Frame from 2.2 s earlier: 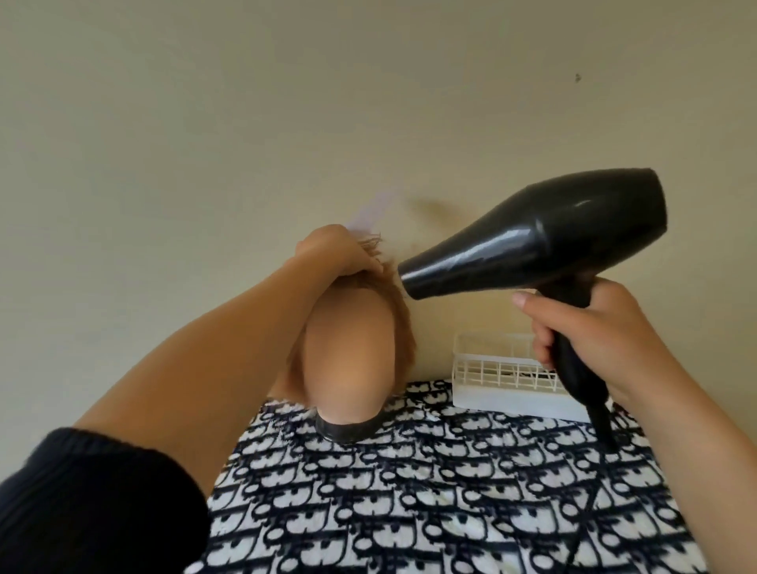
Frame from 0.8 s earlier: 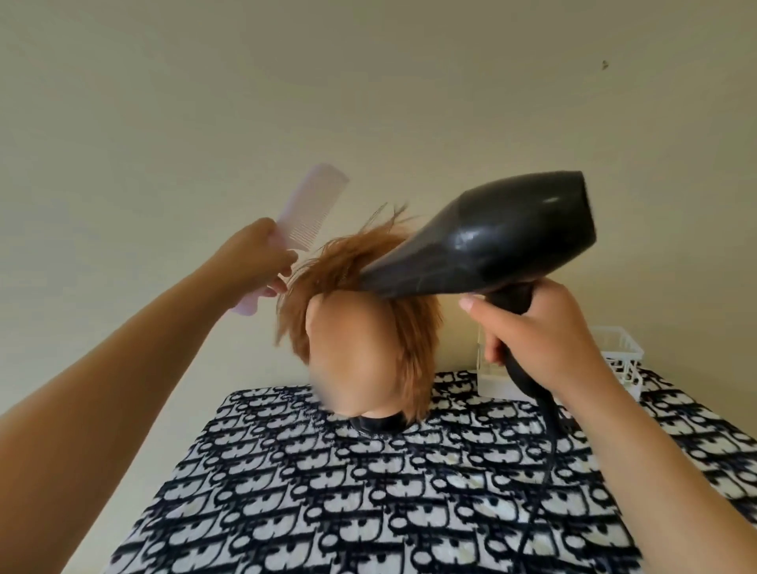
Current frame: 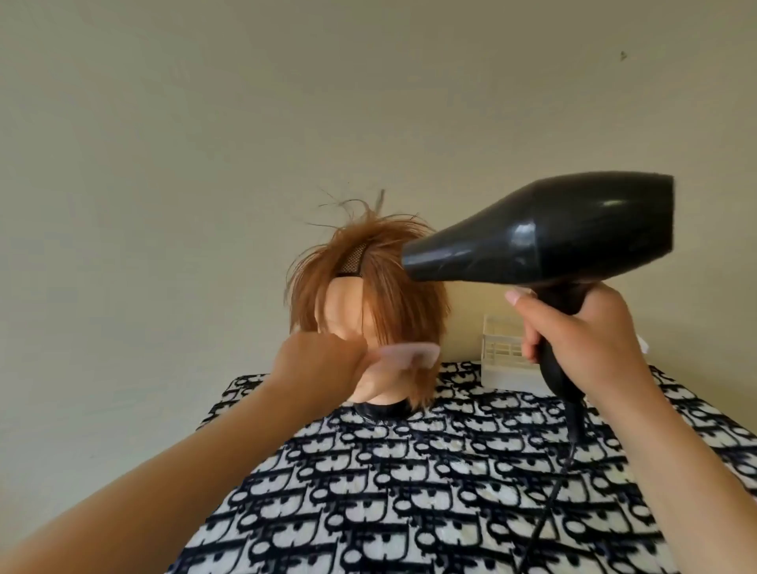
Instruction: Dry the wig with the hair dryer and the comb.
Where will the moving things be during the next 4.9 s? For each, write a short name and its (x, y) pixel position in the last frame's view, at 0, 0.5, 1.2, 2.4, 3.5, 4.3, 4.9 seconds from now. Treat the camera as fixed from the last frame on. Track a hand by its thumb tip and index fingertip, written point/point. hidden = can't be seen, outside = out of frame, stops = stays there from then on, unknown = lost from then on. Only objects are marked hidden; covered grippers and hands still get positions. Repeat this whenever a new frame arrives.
black hair dryer: (556, 234) (563, 250) (559, 289) (566, 236) (547, 245) (496, 182) (494, 191)
lilac plastic comb: (384, 356) (409, 380) (388, 264) (415, 324) (395, 329) (383, 321) (376, 319)
left hand: (338, 356)/(331, 364) (395, 373)/(364, 374) (365, 269)/(337, 304) (418, 315)/(385, 325) (380, 326)/(342, 338) (365, 318)/(327, 336) (353, 317)/(318, 335)
right hand: (514, 290)/(529, 339) (521, 300)/(534, 338) (525, 335)/(540, 367) (527, 289)/(543, 329) (520, 292)/(534, 316) (472, 237)/(485, 258) (477, 246)/(491, 268)

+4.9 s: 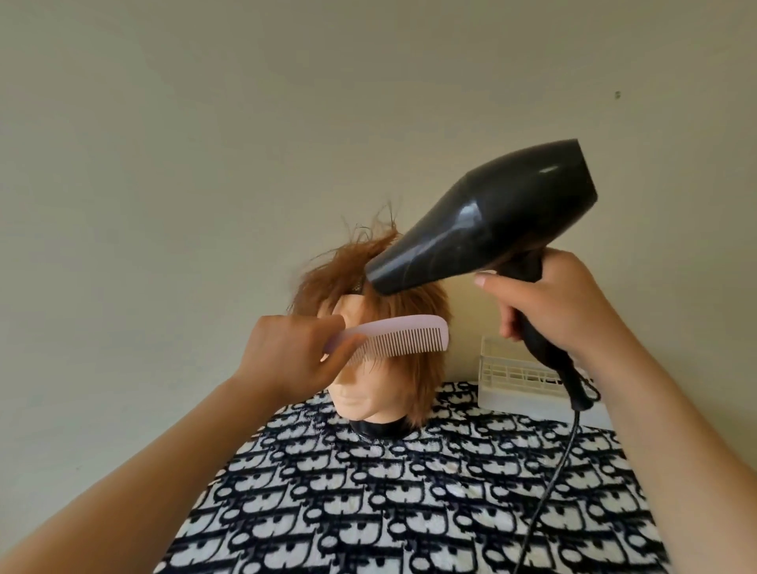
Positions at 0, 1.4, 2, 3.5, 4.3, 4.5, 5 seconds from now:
black hair dryer: (497, 219) (522, 253) (576, 299) (560, 272) (567, 297) (560, 296) (564, 310)
lilac plastic comb: (378, 337) (392, 393) (363, 222) (406, 228) (407, 230) stops
mannequin head with auburn wig: (373, 329) (373, 329) (373, 329) (388, 326) stops
left hand: (356, 335)/(320, 351) (375, 385)/(345, 382) (359, 254)/(350, 282) (395, 284)/(379, 265) (395, 284)/(374, 267) (396, 284)/(379, 266) (397, 284)/(387, 273)
right hand: (479, 270)/(493, 292) (496, 303)/(509, 342) (533, 329)/(540, 364) (512, 301)/(513, 327) (514, 321)/(519, 352) (512, 325)/(521, 360) (525, 340)/(535, 376)

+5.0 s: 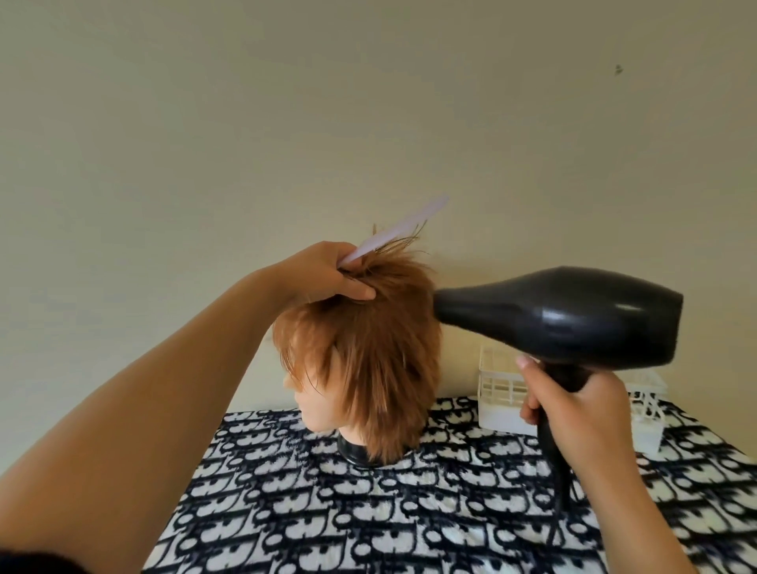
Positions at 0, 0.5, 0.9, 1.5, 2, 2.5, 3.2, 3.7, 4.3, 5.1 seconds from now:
black hair dryer: (568, 320) (553, 335) (535, 344) (534, 344) (543, 346) (547, 348) (536, 351) (563, 346) (595, 347) (589, 345)
lilac plastic comb: (383, 239) (400, 269) (353, 269) (331, 289) (347, 306) (370, 347) (392, 456) (328, 307) (388, 287) (413, 366)
left hand: (374, 296)/(363, 283) (376, 301)/(361, 290) (322, 317)/(308, 297) (306, 324)/(299, 347) (322, 329)/(309, 339) (346, 358)/(329, 370) (330, 477)/(357, 462) (292, 334)/(286, 346) (359, 288)/(352, 300) (356, 377)/(380, 367)
right hand: (524, 357)/(537, 402) (515, 378)/(533, 424) (498, 384)/(510, 425) (498, 390)/(518, 437) (508, 388)/(517, 426) (523, 395)/(530, 427) (502, 395)/(516, 437) (515, 384)/(524, 417) (542, 377)/(544, 406) (543, 375)/(546, 410)

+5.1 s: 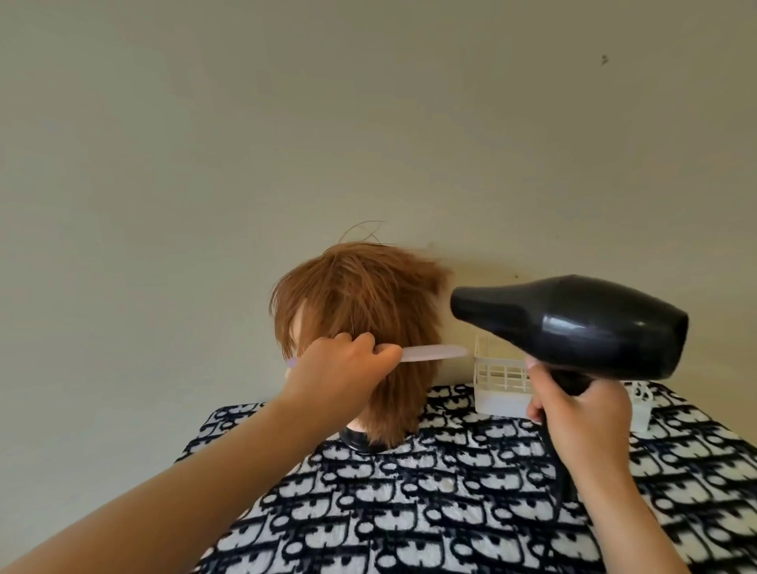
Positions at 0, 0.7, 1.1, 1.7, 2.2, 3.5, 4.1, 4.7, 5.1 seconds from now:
black hair dryer: (575, 328) (543, 333) (548, 331) (563, 327) (580, 326) (561, 327) (556, 327) (583, 285) (538, 235)
lilac plastic comb: (408, 354) (345, 353) (359, 391) (393, 380) (384, 248) (347, 231) (360, 261) (382, 232) (315, 248)
mannequin head with auburn wig: (358, 334) (358, 334) (358, 334) (358, 334) (358, 334) (358, 334) (360, 346) (382, 344) (369, 347)
left hand: (354, 365)/(377, 355) (315, 359)/(314, 362) (320, 401)/(330, 393) (366, 387)/(358, 396) (368, 249)/(374, 270) (358, 259)/(334, 277) (375, 252)/(369, 269) (405, 225)/(372, 228) (322, 228)/(323, 249)
right hand: (531, 358)/(535, 390) (504, 371)/(518, 416) (507, 368)/(522, 414) (525, 369)/(538, 405) (536, 357)/(540, 391) (520, 361)/(534, 400) (504, 363)/(511, 380) (533, 328)/(546, 371) (494, 300)/(508, 339)

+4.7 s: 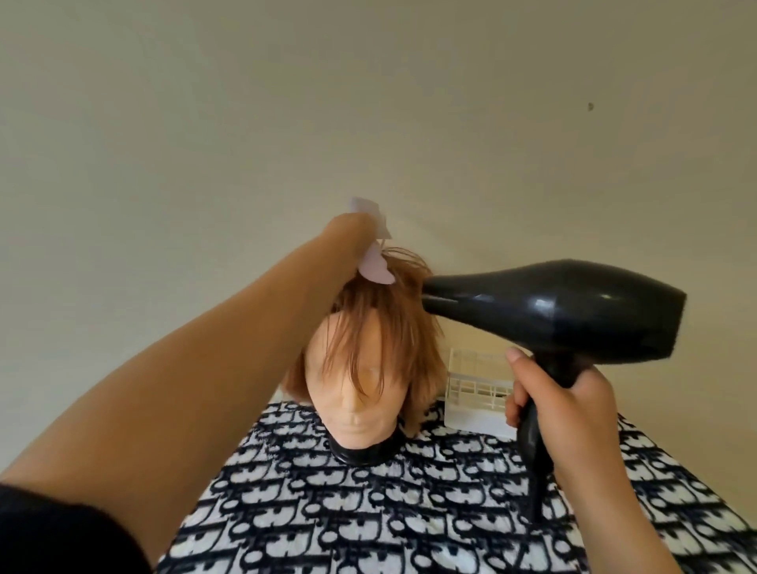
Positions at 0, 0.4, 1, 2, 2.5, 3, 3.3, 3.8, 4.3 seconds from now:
black hair dryer: (561, 314) (526, 264) (465, 236) (493, 252) (514, 249) (557, 265) (569, 270) (569, 269) (503, 221)
lilac plastic comb: (373, 243) (306, 251) (291, 299) (365, 417) (374, 355) (354, 270) (376, 275) (395, 390) (369, 365)
left hand: (397, 238)/(363, 237) (316, 232)/(314, 253) (292, 274)/(291, 302) (317, 401)/(314, 399) (314, 355)/(297, 362) (327, 268)/(304, 289) (361, 267)/(344, 274) (389, 379)/(363, 383) (346, 367)/(317, 376)
right hand: (512, 349)/(521, 392) (480, 321)/(490, 359) (440, 298)/(459, 315) (466, 318)/(482, 346) (483, 309)/(499, 326) (518, 323)/(535, 359) (520, 333)/(541, 380) (526, 329)/(538, 373) (478, 282)/(492, 304)

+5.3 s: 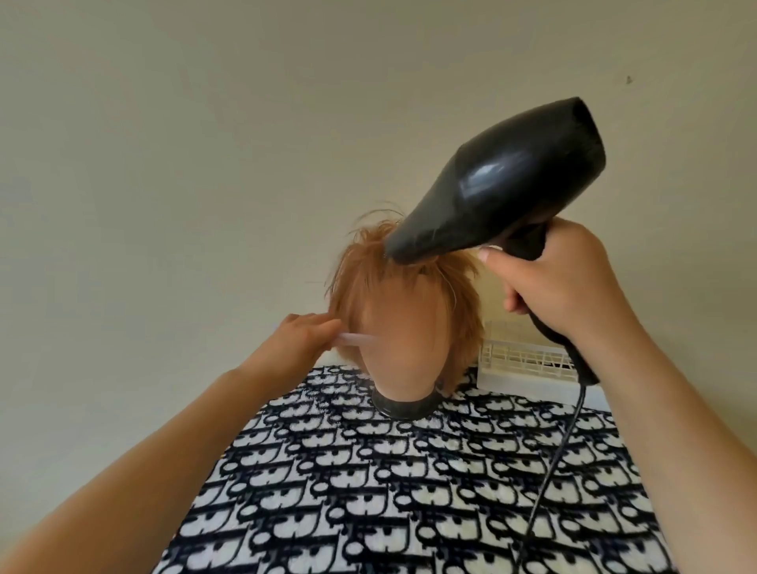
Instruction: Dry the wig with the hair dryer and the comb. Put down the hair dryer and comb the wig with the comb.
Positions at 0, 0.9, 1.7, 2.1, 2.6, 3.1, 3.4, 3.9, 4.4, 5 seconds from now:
black hair dryer: (504, 187) (584, 167) (569, 205) (579, 206) (580, 243) (622, 274) (614, 283) (608, 295) (639, 292) (612, 285)
lilac plastic comb: (349, 340) (373, 239) (436, 336) (455, 362) (463, 350) (510, 335) (538, 332) (546, 335) (551, 336) (549, 356)
left hand: (329, 338)/(332, 345) (347, 246)/(334, 267) (417, 330)/(407, 335) (440, 352)/(430, 350) (451, 342)/(434, 350) (528, 370)/(542, 357) (560, 355)/(564, 358) (558, 358)/(571, 377) (574, 361)/(592, 349) (598, 355)/(584, 381)
right hand: (485, 244)/(502, 265) (549, 231)/(557, 251) (540, 265)/(555, 282) (547, 268)/(563, 287) (553, 299)/(570, 329) (575, 306)/(575, 310) (570, 312)/(568, 317) (563, 320)/(564, 330) (582, 313)/(582, 321) (568, 302)/(570, 322)

